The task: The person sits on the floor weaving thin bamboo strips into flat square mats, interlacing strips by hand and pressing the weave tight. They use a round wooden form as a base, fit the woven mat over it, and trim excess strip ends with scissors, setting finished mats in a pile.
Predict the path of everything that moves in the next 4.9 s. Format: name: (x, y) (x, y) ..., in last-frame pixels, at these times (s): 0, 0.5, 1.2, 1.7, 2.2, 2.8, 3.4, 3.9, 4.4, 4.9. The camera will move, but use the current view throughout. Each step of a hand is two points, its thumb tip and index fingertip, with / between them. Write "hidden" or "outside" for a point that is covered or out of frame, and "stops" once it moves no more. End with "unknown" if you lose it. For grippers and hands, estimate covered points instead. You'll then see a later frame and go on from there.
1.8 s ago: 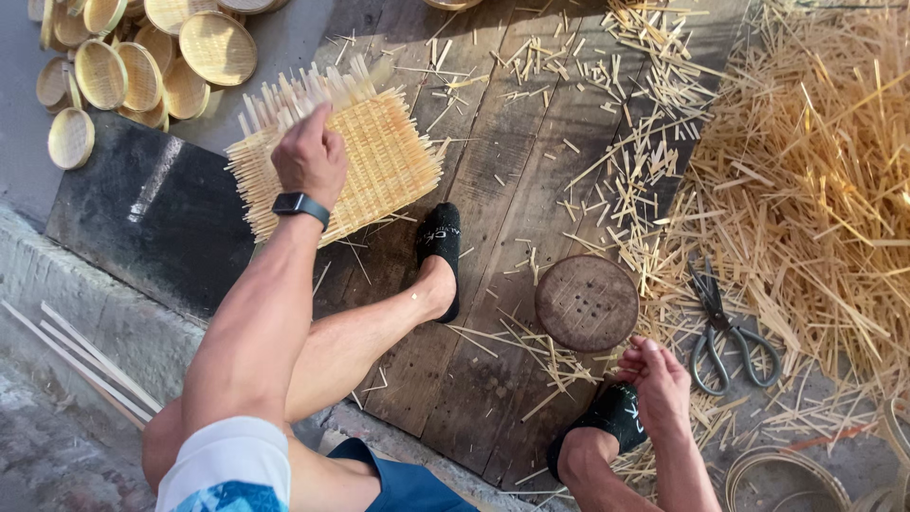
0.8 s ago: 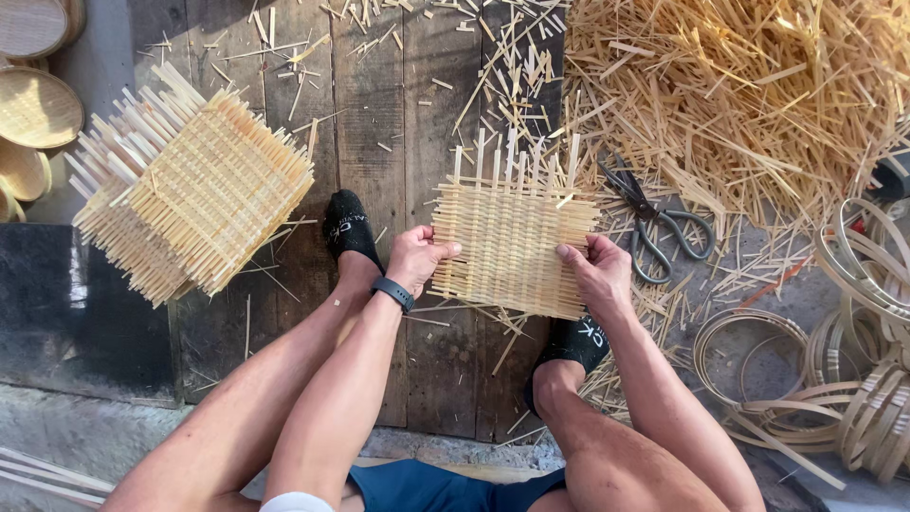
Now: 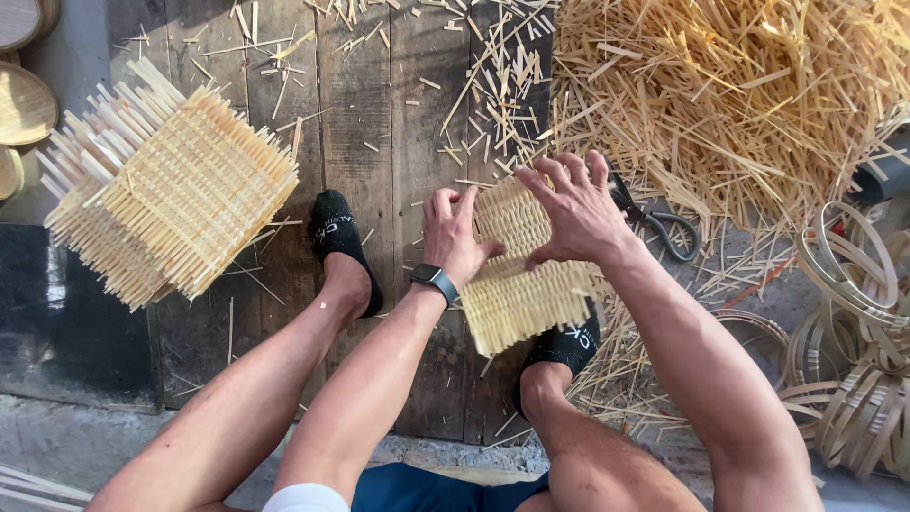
woven bamboo mat: (523, 265) (517, 270) (515, 269) (514, 265) (497, 248) (496, 246) (497, 243) (506, 244) (501, 246) (489, 244)
left hand: (501, 253)/(474, 186) (502, 251)/(497, 194) (501, 250)/(489, 189) (466, 263)/(415, 210) (445, 246)/(440, 234) (485, 297)/(481, 303) (486, 297)/(476, 303) (489, 254)/(482, 175) (497, 256)/(480, 177) (487, 296)/(485, 297)
right hand: (530, 273)/(521, 168) (536, 243)/(531, 197) (535, 244)/(530, 187) (554, 277)/(572, 256) (545, 247)/(568, 225) (544, 245)/(560, 228) (548, 251)/(587, 223) (511, 251)/(512, 177) (517, 250)/(516, 174) (520, 250)/(506, 207)

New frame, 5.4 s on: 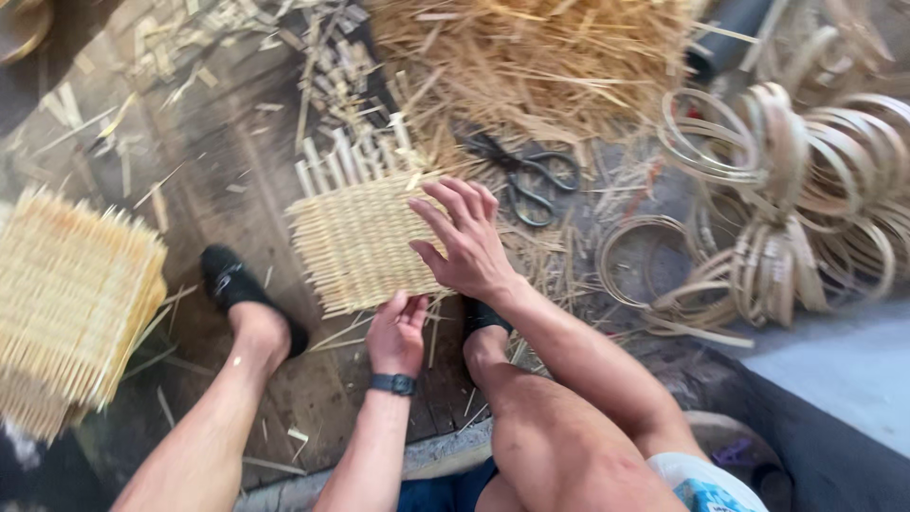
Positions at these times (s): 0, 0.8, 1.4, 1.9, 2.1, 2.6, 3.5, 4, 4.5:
thin bamboo hoop: hidden (643, 181) (570, 196) (468, 302) (463, 335) (393, 244) (395, 294) (379, 268) (386, 257)
left hand: (399, 295)/(398, 294) (547, 360)/(513, 368) (471, 226)/(481, 241) (407, 229)/(428, 239) (387, 192)/(404, 268) (284, 214)/(326, 215) (345, 227)/(352, 254) (272, 215)/(320, 229) (288, 221)/(313, 240)
right hand: (427, 244)/(425, 201) (605, 244)/(603, 222) (571, 277)/(559, 250) (440, 247)/(431, 231) (422, 267)/(400, 265) (431, 171)/(419, 182) (385, 211)/(441, 233) (407, 172)/(417, 215) (421, 165)/(425, 212)

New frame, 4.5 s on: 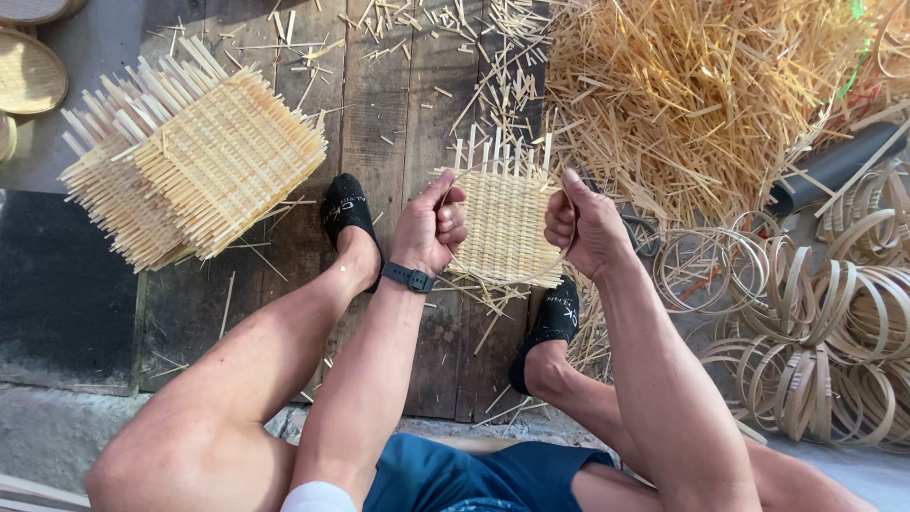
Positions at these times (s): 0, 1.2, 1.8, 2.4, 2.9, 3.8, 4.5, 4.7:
thin bamboo hoop: (508, 232) (503, 219) (494, 216) (493, 231) (493, 228) (497, 232) (507, 231) (506, 231)
left hand: (441, 173)/(451, 196) (430, 184)/(449, 195) (441, 196)/(451, 209) (450, 223)/(445, 217) (450, 223)/(443, 215) (466, 209)/(459, 207) (499, 188)/(501, 183) (497, 194)/(500, 189)
right hand: (576, 170)/(561, 206) (579, 180)/(549, 193) (550, 207)/(547, 212) (540, 227)/(547, 218) (541, 219)/(546, 216) (515, 236)/(533, 202) (472, 278)/(478, 221) (473, 265)/(472, 221)

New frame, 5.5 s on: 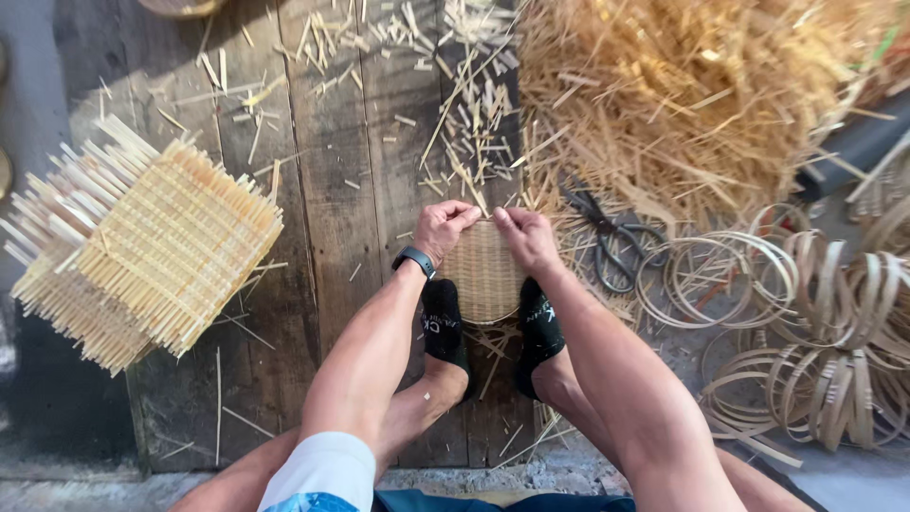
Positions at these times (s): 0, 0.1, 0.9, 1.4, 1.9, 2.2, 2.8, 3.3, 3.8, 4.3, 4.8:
round wooden form: hidden hidden (483, 280) (490, 266) (485, 263) (482, 262) (496, 272) (490, 276) (493, 269) (496, 275) (499, 274)
large dark scissors: (610, 238) (610, 238) (610, 238) (605, 242) (580, 286) (570, 287) (562, 259) (554, 253) (558, 259) (567, 257) (557, 258)
left hand: (480, 208)/(479, 213) (483, 211)/(478, 212) (464, 308)/(458, 283) (507, 294)/(488, 244) (505, 296)/(472, 236) (497, 293)/(473, 237) (498, 304)/(499, 242) (470, 290)/(515, 256) (500, 299)/(486, 239) (481, 305)/(513, 252) (518, 296)/(480, 234)
right hand: (499, 208)/(497, 220) (529, 200)/(528, 213) (652, 286)/(666, 270) (609, 281)/(623, 261) (553, 304)/(556, 310) (552, 304)/(574, 317) (578, 274)/(600, 260) (573, 271)/(592, 249) (584, 268)/(601, 251) stops

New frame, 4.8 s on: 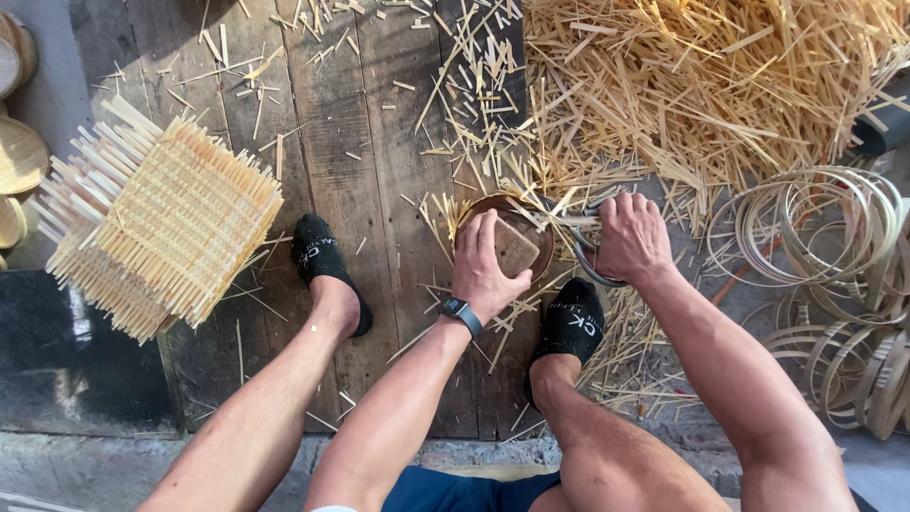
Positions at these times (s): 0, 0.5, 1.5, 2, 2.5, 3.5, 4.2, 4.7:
woven bamboo mat: (503, 245) (503, 248) (497, 246) (492, 244) (498, 249) (508, 255) (506, 252) (514, 221)
round wooden form: (506, 246) (506, 251) (500, 246) (493, 244) (497, 250) (508, 255) (507, 251) (532, 254)
thin bamboo hoop: (503, 245) (503, 248) (497, 246) (492, 244) (497, 249) (508, 255) (507, 252) (514, 220)
large dark scissors: (572, 228) (572, 226) (588, 216) (590, 216) (623, 210) stops
left hand: (526, 269)/(485, 204) (502, 287)/(515, 215) (485, 276)/(506, 214) (502, 284)/(513, 227) (481, 210)/(472, 206) (469, 246)/(460, 240) (488, 268)/(487, 261) (496, 224)/(496, 210)
right hand: (596, 240)/(621, 213) (600, 243)/(617, 215) (595, 234)/(628, 223) (607, 230)/(631, 229) (579, 239)/(593, 216) (550, 253)/(553, 255) (541, 268)/(535, 279) (512, 262)/(539, 246)

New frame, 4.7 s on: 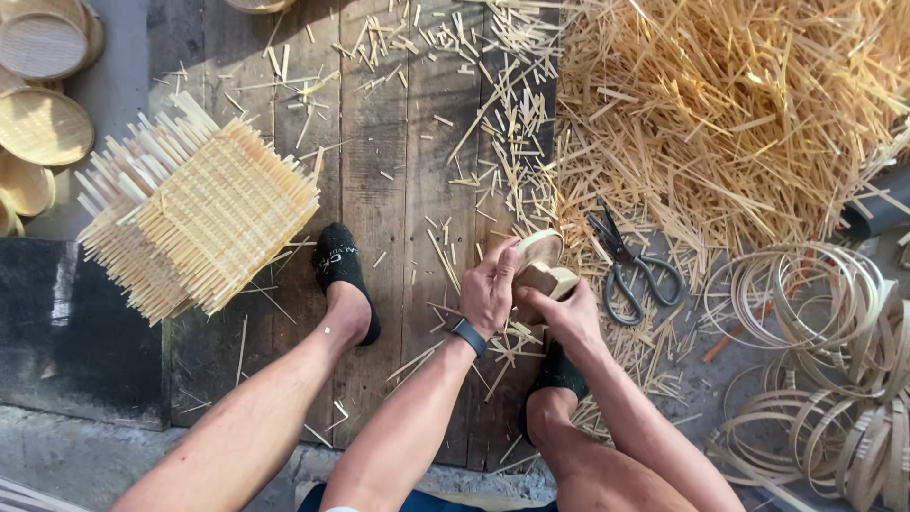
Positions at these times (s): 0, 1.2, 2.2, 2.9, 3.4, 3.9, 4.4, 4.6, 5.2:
woven bamboo mat: (532, 253) (477, 252) outside outside outside hidden hidden hidden hidden
round wooden form: (543, 287) (583, 288) (588, 316) (518, 287) (509, 277) (504, 302) hidden hidden hidden
thin bamboo hoop: (532, 253) (477, 252) outside hidden hidden hidden hidden hidden hidden
woven bamboo mat: (227, 213) (227, 213) (227, 213) (227, 213) (230, 203) (445, 214) (509, 278) stops
left hand: (514, 255)/(514, 243) (429, 217)/(444, 231) (440, 7)/(447, 19) (489, 269)/(479, 254) (280, 256)/(252, 223) (440, 274)/(446, 278) (462, 269)/(450, 253) (458, 273)/(453, 263) (487, 319)/(519, 276)
right hand: (523, 293)/(548, 282) (609, 299)/(579, 298) (607, 323)/(588, 323) (549, 281)/(543, 278) (558, 288)/(548, 298) (619, 274)/(571, 275) (556, 284)/(558, 269) (552, 282)/(559, 274) (548, 280)/(561, 274)

